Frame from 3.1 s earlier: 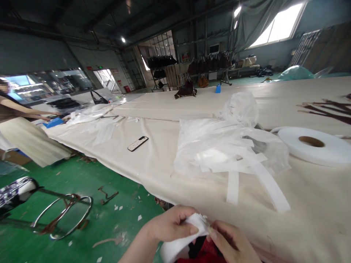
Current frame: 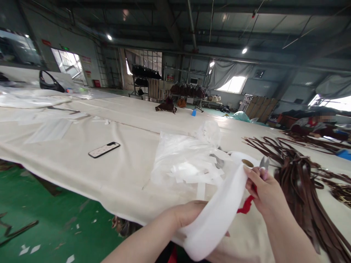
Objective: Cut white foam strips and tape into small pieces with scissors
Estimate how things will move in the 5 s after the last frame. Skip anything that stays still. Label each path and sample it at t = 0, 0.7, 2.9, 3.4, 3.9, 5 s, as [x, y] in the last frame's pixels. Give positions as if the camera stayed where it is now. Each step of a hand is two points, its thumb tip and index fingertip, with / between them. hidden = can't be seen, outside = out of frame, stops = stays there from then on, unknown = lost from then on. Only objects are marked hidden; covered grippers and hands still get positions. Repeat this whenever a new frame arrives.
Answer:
small scissors with red ribbon: [264, 167] [240, 173] hidden hidden hidden [284, 221]
bundle of white foam strips: [219, 216] [193, 215] [246, 197] [245, 197] [238, 195] [230, 195]
right hand: [244, 168]/[257, 180] [225, 172]/[236, 179] unknown

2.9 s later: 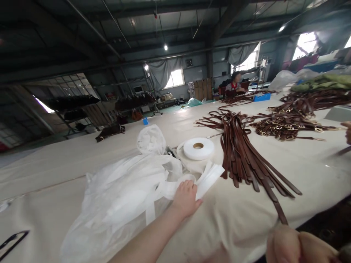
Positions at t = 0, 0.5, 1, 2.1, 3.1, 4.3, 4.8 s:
small scissors with red ribbon: hidden hidden hidden [223, 195] [191, 197] outside outside
bundle of white foam strips: [204, 183] [206, 183] [200, 187] [190, 194] [191, 202] stops
thin bunch of white foam strips: hidden hidden hidden hidden [166, 231] outside outside
left hand: [203, 201]/[198, 192] [201, 199]/[194, 191] [199, 193]/[197, 191] [194, 182]/[193, 183] [171, 218]/[177, 223] outside outside

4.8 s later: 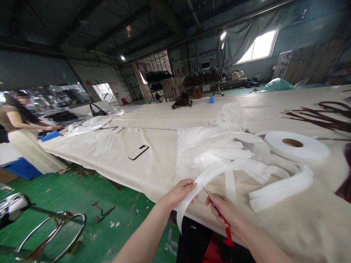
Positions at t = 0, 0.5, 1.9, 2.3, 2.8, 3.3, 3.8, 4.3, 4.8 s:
small scissors with red ribbon: [211, 199] [210, 199] [207, 200] [208, 200] [207, 196] [206, 191] [205, 186] [201, 174] [203, 171]
thin bunch of white foam strips: [193, 190] [196, 186] [196, 191] [197, 193] [195, 192] [195, 189] [197, 184] [184, 184] [181, 183]
left hand: [199, 184]/[197, 190] [197, 185]/[195, 191] [199, 191]/[197, 195] [201, 191]/[200, 196] [200, 192]/[202, 194] [201, 188]/[201, 191] [202, 184]/[202, 187] [202, 176]/[200, 178] [200, 176]/[198, 179]
right hand: [209, 193]/[208, 203] [208, 192]/[207, 204] [205, 194]/[204, 208] [205, 195]/[204, 207] [205, 191]/[204, 203] [206, 189]/[206, 200] [206, 183]/[208, 196] [204, 173]/[206, 183] [203, 169]/[206, 177]

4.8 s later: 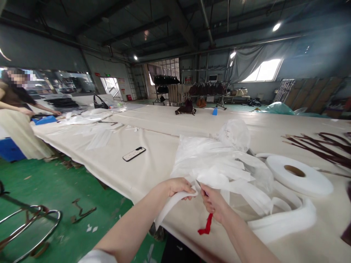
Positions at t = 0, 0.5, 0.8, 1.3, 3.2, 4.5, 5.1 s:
small scissors with red ribbon: [202, 188] [211, 211] [216, 209] [231, 211] [236, 189] [247, 192] [237, 212]
thin bunch of white foam strips: [177, 199] [183, 210] [203, 228] [216, 228] [198, 205] [202, 201] [221, 213]
left hand: [198, 194]/[195, 196] [194, 189]/[193, 193] [205, 194]/[209, 200] [220, 217]/[227, 220] [200, 207]/[201, 202] [201, 203]/[203, 206] [219, 210]/[224, 219]
right hand: [202, 185]/[204, 196] [203, 216]/[211, 224] [208, 214]/[214, 225] [224, 214]/[229, 225] [227, 189]/[228, 190] [236, 188]/[236, 188] [227, 209]/[229, 219]

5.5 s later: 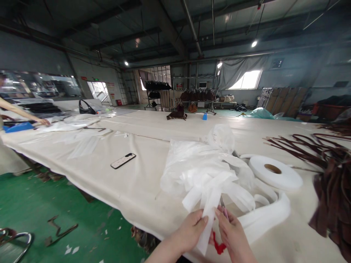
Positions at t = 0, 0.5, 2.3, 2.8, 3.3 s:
small scissors with red ribbon: [224, 210] [226, 219] [324, 253] outside outside
bundle of white foam strips: [267, 218] [267, 218] [291, 255] outside outside
thin bunch of white foam strips: [208, 218] [213, 211] [219, 201] stops
white foam strip: hidden hidden [249, 214] [265, 210] [257, 209]
left hand: [211, 218]/[215, 224] [216, 218]/[217, 226] [280, 225]/[271, 228] [289, 212]/[283, 204] unknown
right hand: [215, 209]/[216, 215] [216, 217]/[215, 223] [300, 241]/[300, 253] outside outside

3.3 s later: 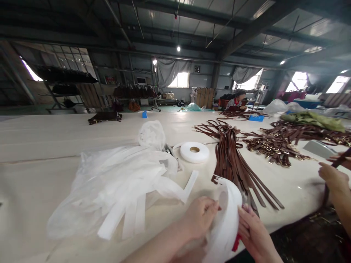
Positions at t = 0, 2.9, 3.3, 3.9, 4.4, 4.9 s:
small scissors with red ribbon: [250, 205] [145, 194] [150, 204] [137, 240] [141, 224] [141, 222]
bundle of white foam strips: [226, 219] [113, 253] [108, 259] [115, 243] [121, 231] [114, 235]
right hand: [238, 208]/[245, 218] [136, 198]/[145, 203] [148, 204]/[149, 216] [136, 235]/[137, 256] [140, 221]/[141, 238] [141, 219]/[142, 234]

